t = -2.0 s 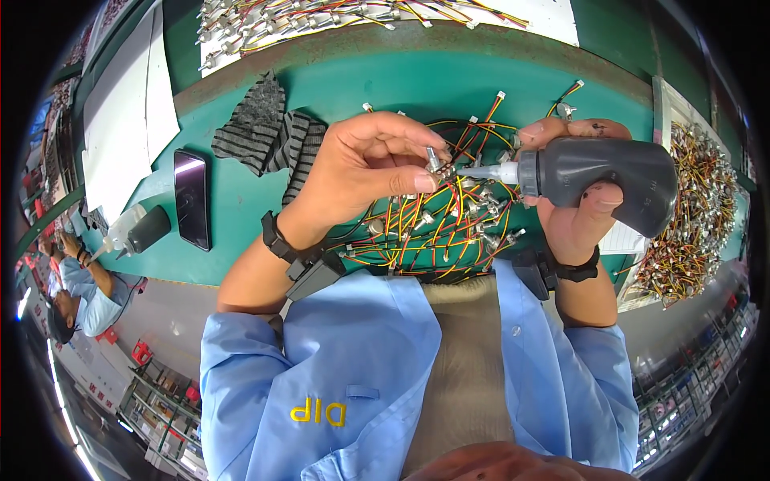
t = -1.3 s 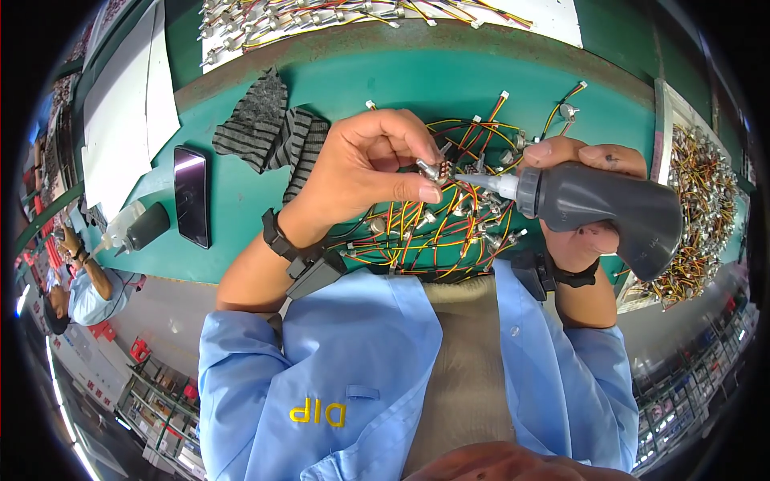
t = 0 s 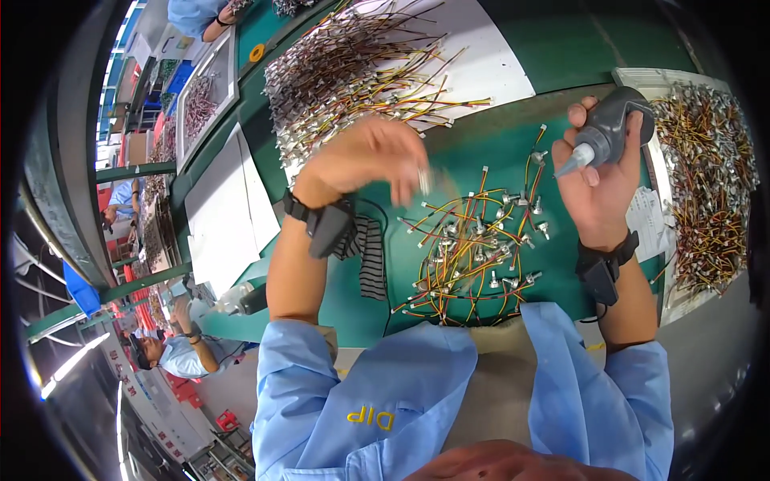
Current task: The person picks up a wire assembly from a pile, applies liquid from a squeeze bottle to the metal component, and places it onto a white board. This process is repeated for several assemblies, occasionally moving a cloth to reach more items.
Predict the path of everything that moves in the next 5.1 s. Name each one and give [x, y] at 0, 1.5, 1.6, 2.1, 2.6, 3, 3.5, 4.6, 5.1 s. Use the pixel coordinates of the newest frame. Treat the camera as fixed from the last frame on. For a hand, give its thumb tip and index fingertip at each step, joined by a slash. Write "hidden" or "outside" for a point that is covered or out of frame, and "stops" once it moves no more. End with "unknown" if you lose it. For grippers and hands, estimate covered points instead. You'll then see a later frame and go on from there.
dark gray squeeze bottle: [609, 127] [587, 128] [588, 124] [579, 136] [525, 194] [519, 203] [517, 210] stops
potentiometer with colored wires: [507, 198] [523, 203] [514, 199] [398, 242] [436, 245] stops
left hand: [403, 157]/[415, 152] [505, 205]/[511, 193] [496, 203]/[503, 191] [387, 238]/[394, 217] [439, 240]/[450, 223] stops
right hand: [636, 116]/[588, 102] [619, 108]/[578, 109] [619, 108]/[579, 109] [609, 113]/[557, 109] [559, 190]/[501, 164] [534, 211]/[509, 170] [533, 217]/[507, 168] [532, 222]/[510, 170] [532, 228]/[515, 172]

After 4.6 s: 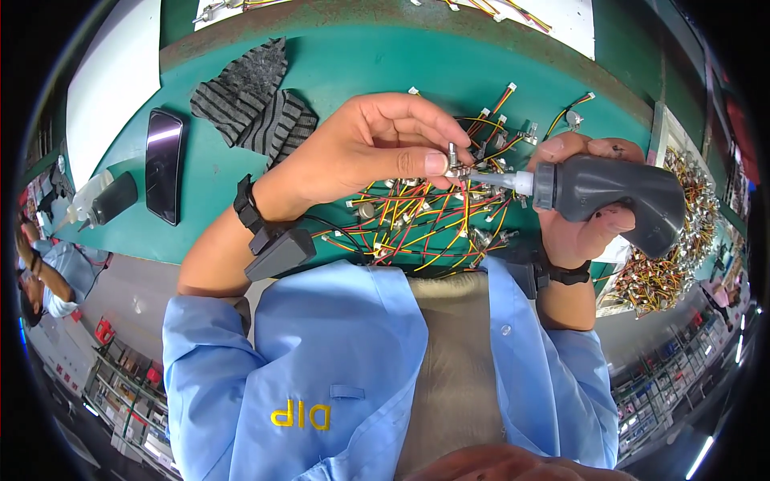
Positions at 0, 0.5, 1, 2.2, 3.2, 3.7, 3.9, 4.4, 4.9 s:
dark gray squeeze bottle: [596, 189] [597, 190] [597, 191] [666, 153] [661, 151] [664, 153] [661, 153] [667, 153] [689, 170]
potentiometer with colored wires: [457, 171] [456, 170] [456, 170] outside outside outside hidden hidden hidden
potentiometer with colored wires: [549, 152] [549, 152] [549, 152] [549, 152] [549, 152] [549, 152] [549, 152] [549, 152] [589, 113]
left hand: [440, 161]/[459, 143] [439, 160]/[458, 142] [440, 161]/[460, 143] outside outside outside outside [541, 159]/[552, 138] [581, 123]/[597, 105]
right hand: [634, 228]/[594, 131] [626, 232]/[599, 139] [623, 234]/[600, 144] [689, 165]/[669, 124] [686, 161]/[660, 120] [687, 164]/[662, 123] [685, 163]/[661, 123] [695, 168]/[678, 138] [705, 185]/[701, 162]

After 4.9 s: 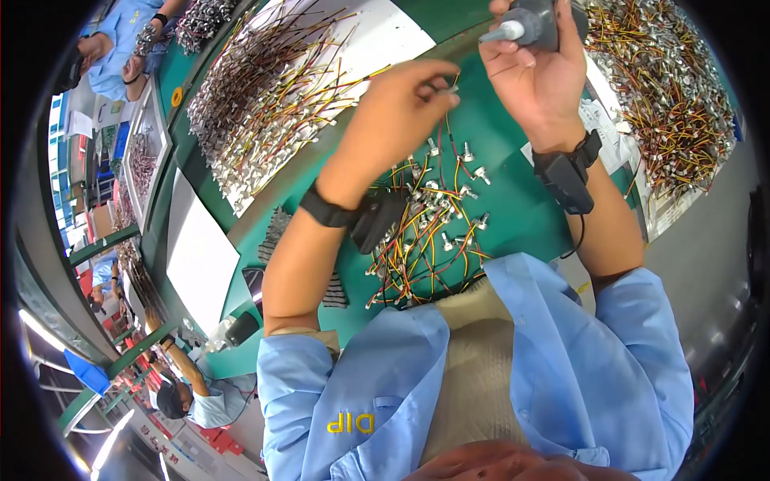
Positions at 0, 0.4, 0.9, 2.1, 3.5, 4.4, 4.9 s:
dark gray squeeze bottle: [537, 22] [487, 53] [413, 164] [434, 146] [433, 143] [508, 46] [499, 45]
potentiometer with colored wires: [449, 91] [368, 200] [390, 207] [392, 213] [394, 212] [336, 186] [284, 66]
left hand: [448, 106]/[450, 78] [356, 206]/[363, 181] [374, 214]/[383, 198] [373, 221]/[386, 204] [375, 221]/[387, 204] [317, 191]/[325, 172] [280, 73]/[279, 68]
right hand: [567, 7]/[525, 2] [522, 21]/[463, 43] [437, 152]/[393, 160] [444, 142]/[417, 116] [436, 150]/[418, 120] [535, 23]/[479, 24] [520, 19]/[471, 27]

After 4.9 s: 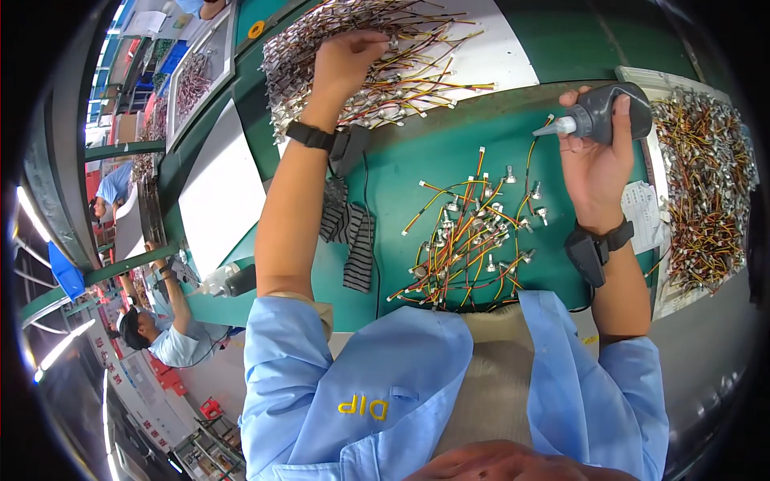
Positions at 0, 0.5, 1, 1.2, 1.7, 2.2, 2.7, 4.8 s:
dark gray squeeze bottle: [603, 114] [598, 115] [592, 109] [595, 112] [582, 117] [504, 185] [537, 153] [534, 171]
potentiometer with colored wires: [510, 178] [510, 178] [510, 178] [513, 177] [401, 179] [454, 205] [447, 204] hidden
left hand: [382, 49]/[382, 43] [385, 55]/[380, 49] [496, 180]/[503, 165] [509, 180]/[519, 166] [389, 190]/[394, 164] [441, 214]/[450, 183] [435, 207]/[445, 183] unknown
right hand: [627, 101]/[586, 88] [620, 99]/[579, 88] [617, 98]/[579, 92] [618, 96]/[579, 86] [606, 99]/[558, 95] [520, 171]/[473, 183] [555, 137]/[510, 132] [539, 183]/[515, 143]

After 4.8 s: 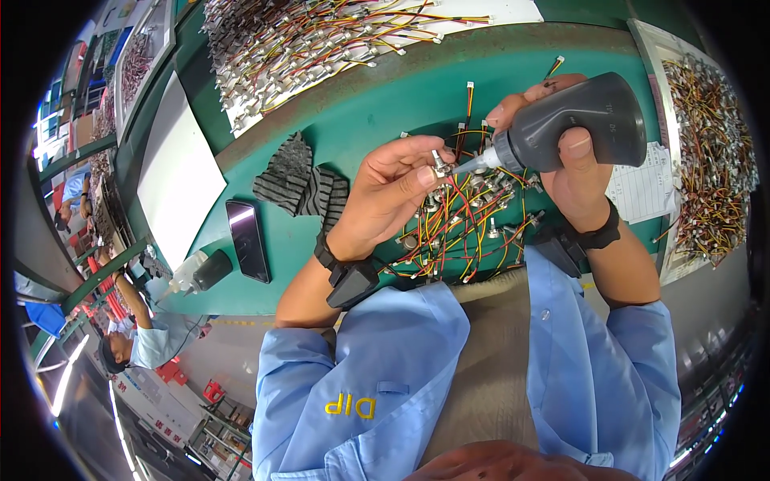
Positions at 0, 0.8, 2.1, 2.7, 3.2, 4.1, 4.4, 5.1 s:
dark gray squeeze bottle: [565, 126] [569, 128] [615, 63] [614, 67] [619, 58] [615, 60] [604, 59] [528, 130]
potentiometer with colored wires: hidden [443, 169] outside outside hidden hidden hidden hidden
potentiometer with colored wires: hidden hidden [490, 144] [490, 144] [490, 144] [425, 97] [389, 158] [434, 148]
right hand: [580, 145]/[534, 87] [581, 147]/[540, 87] [641, 54]/[600, 36] [641, 56]/[599, 39] [640, 47]/[610, 33] [639, 51]/[604, 37] [630, 48]/[590, 38] [577, 114]/[490, 113]

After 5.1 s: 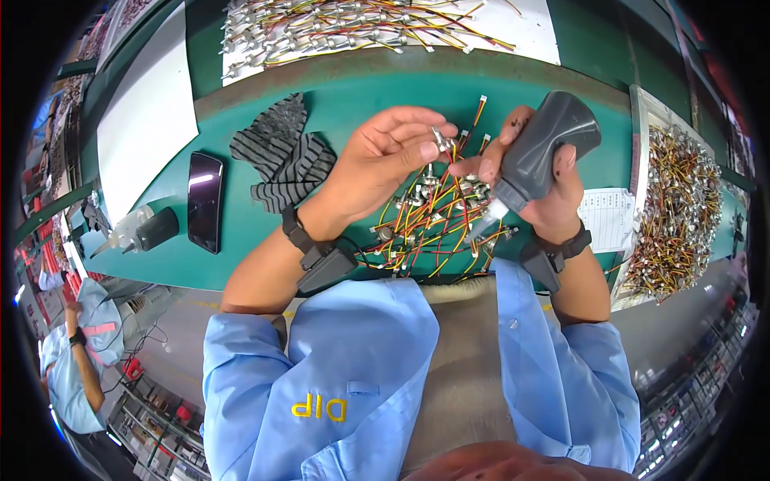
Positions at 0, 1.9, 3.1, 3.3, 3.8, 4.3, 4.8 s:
dark gray squeeze bottle: [541, 150] [568, 156] [569, 161] [569, 162] [571, 163] [580, 146] [629, 124]
potentiometer with colored wires: [444, 144] [448, 162] [447, 163] [446, 163] [446, 163] [442, 160] [420, 57]
left hand: [429, 149]/[441, 126] [432, 168]/[447, 140] [431, 169]/[446, 138] [431, 167]/[447, 138] [431, 167]/[446, 138] [429, 166]/[441, 140] [402, 64]/[407, 53]
right hand: [587, 149]/[510, 128] [598, 172]/[554, 117] [595, 181]/[554, 121] [595, 181]/[556, 119] [594, 182]/[556, 120] [613, 158]/[568, 111] [651, 124]/[621, 98]

